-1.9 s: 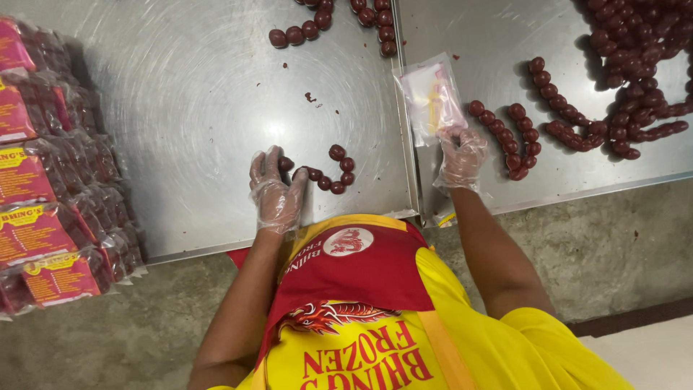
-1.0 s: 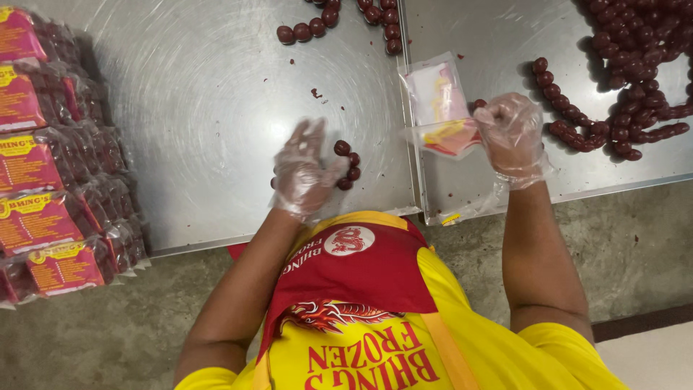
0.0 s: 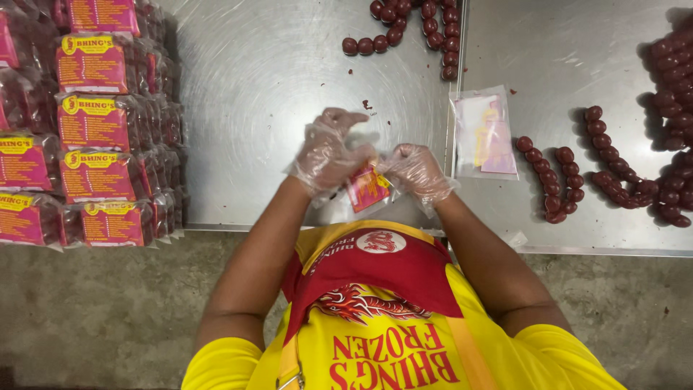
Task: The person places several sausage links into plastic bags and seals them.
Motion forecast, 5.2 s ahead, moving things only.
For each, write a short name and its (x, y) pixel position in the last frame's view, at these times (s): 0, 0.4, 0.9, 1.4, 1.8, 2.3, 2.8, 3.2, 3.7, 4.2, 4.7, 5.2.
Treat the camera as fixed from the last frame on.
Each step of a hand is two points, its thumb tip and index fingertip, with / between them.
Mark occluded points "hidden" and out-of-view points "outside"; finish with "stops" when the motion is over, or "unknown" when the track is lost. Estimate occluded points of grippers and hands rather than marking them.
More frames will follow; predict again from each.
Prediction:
string of dark red sausage links: (362, 189) (362, 189) (362, 189) (362, 189) (362, 189) (362, 189) (353, 202) (346, 190) (345, 188) (343, 179) (325, 173) (322, 157)
clear plastic bag with pink and yellow label: (365, 187) (371, 189) (371, 131) (360, 216) (325, 146) (336, 141) (340, 155) (330, 157) (334, 151) (332, 154) (315, 154) (315, 154)
left hand: (371, 157)/(363, 126) (379, 158)/(377, 152) (342, 138)/(345, 132) (339, 217)/(345, 214) (329, 177)/(316, 161) (334, 146)/(317, 145) (331, 203)/(339, 163) (334, 197)/(322, 170) (340, 200)/(328, 156) (329, 186)/(317, 163) (315, 167)/(300, 167) (310, 166)/(297, 163)
right hand: (382, 165)/(390, 168) (366, 168)/(377, 165) (402, 134)/(397, 131) (373, 209)/(374, 213) (337, 149)/(349, 152) (374, 183)/(359, 163) (361, 188)/(364, 172) (340, 177)/(354, 173) (341, 155)/(357, 161) (342, 165)/(351, 150) (327, 175)/(323, 156) (325, 185)/(320, 169)

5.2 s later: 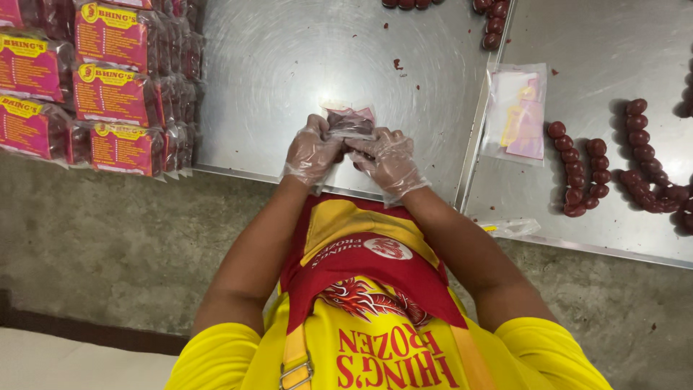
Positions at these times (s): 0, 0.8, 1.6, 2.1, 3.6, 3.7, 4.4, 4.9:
string of dark red sausage links: (350, 130) (369, 132) (377, 128) (381, 123) hidden hidden hidden hidden
clear plastic bag with pink and yellow label: (350, 126) (371, 135) (380, 136) (385, 133) (389, 155) (393, 157) (396, 153) (246, 196)
left hand: (343, 138)/(330, 133) (361, 163)/(362, 133) (362, 154)/(368, 137) (363, 142)/(369, 139) (379, 121)/(370, 121) (384, 135)/(379, 126) (396, 157)/(395, 121) (258, 182)/(236, 152)
right hand: (354, 159)/(351, 142) (372, 167)/(377, 134) (376, 158)/(386, 151) (399, 153)/(393, 146) (392, 145)/(398, 120) (393, 143)/(398, 118) (406, 160)/(413, 139) (299, 177)/(297, 155)

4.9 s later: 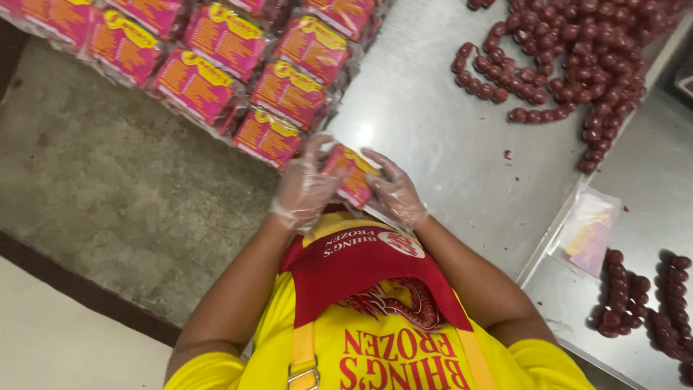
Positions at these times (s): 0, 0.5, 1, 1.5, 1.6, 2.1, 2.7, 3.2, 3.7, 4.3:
clear plastic bag with pink and yellow label: (351, 174) (265, 143) (320, 141) (335, 135) stops
string of dark red sausage links: (472, 83) (472, 83) (472, 83) (503, 104) (482, 127) (513, 214) (487, 202) (468, 188) (472, 191) (472, 179)
left hand: (348, 165)/(336, 131) (268, 163)/(260, 142) (342, 157)/(337, 116) (371, 149)/(374, 129) (398, 156)/(401, 137) (466, 146)/(478, 112) (427, 183)/(447, 165) (443, 177)/(446, 144) (453, 194)/(453, 158) (485, 195)/(489, 165)
right hand: (367, 175)/(367, 155) (304, 148)/(298, 132) (425, 126)/(433, 113) (474, 109)/(474, 103) (456, 127)/(446, 132) (497, 204)/(486, 194) (483, 188)/(485, 168) (441, 207)/(458, 190) (451, 209)/(465, 201) (529, 223)/(536, 226)

